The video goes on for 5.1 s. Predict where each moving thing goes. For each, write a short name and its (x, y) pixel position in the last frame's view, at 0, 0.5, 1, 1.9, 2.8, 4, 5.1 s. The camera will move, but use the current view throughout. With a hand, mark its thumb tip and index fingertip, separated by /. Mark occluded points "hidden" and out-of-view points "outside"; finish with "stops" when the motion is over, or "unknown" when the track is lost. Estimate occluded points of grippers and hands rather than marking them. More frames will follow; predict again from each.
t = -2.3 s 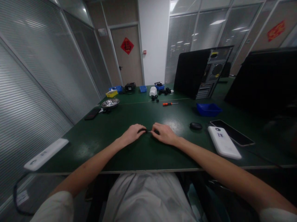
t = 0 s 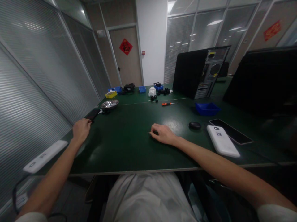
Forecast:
black pen cap: hidden (145, 134) (145, 133) (146, 133) (145, 134) (110, 125) (86, 127)

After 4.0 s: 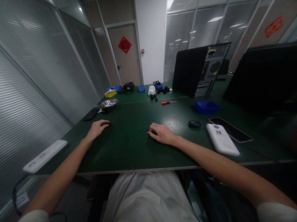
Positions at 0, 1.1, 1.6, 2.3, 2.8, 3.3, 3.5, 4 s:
black pen cap: (109, 124) (85, 126) (85, 127) hidden hidden hidden hidden (144, 133)
left hand: (108, 126)/(110, 123) (85, 126)/(86, 124) (85, 127)/(87, 125) (85, 127)/(86, 126) (84, 127)/(85, 126) (86, 127)/(86, 128) (99, 125)/(99, 125) (145, 134)/(145, 133)

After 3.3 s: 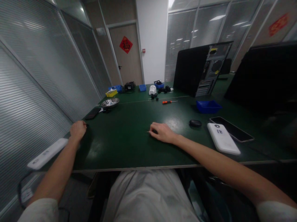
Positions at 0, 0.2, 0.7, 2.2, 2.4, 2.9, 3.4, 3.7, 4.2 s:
black pen cap: hidden hidden (145, 131) (146, 132) (145, 133) (145, 132) (141, 129) (115, 122) (87, 124)
left hand: (87, 126)/(87, 126) (101, 124)/(101, 124) (146, 133)/(146, 132) (146, 134)/(148, 132) (144, 131)/(145, 130) (145, 134)/(148, 131) (141, 132)/(143, 130) (115, 124)/(116, 121) (88, 125)/(87, 123)

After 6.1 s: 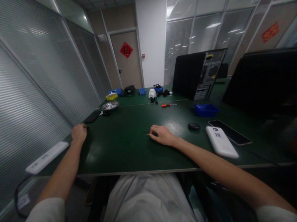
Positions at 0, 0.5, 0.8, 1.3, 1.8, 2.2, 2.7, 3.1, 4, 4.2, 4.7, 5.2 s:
black pen cap: hidden (144, 134) (145, 134) (145, 134) (146, 135) (146, 135) (145, 135) (143, 133) (88, 129) hidden hidden hidden
left hand: (87, 128)/(87, 128) (143, 135)/(144, 134) (144, 136)/(146, 133) (145, 136)/(147, 134) (146, 137)/(148, 135) (146, 137)/(148, 135) (144, 132)/(146, 131) (143, 135)/(144, 134) (88, 129)/(89, 128) (86, 129)/(86, 128) stops

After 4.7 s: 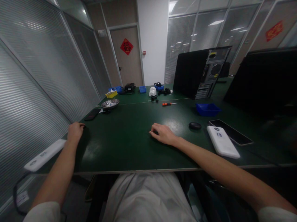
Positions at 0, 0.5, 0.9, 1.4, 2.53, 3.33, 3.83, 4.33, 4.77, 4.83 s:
left hand: (84, 126)/(84, 125) (84, 127)/(84, 126) (84, 126)/(83, 127) (87, 126)/(86, 126) (97, 124)/(95, 125) (141, 131)/(144, 130) (132, 126)/(137, 116) (142, 136)/(144, 133) (144, 136)/(145, 134) (144, 136)/(145, 135)

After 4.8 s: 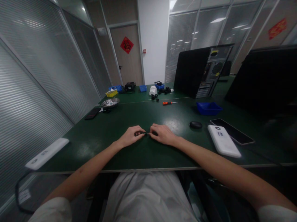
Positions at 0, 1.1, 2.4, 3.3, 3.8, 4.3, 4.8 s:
black pen cap: (143, 133) (146, 134) (144, 133) (89, 124) hidden hidden hidden
left hand: (145, 134)/(146, 134) (146, 136)/(148, 135) (143, 136)/(145, 133) (90, 124)/(90, 123) stops

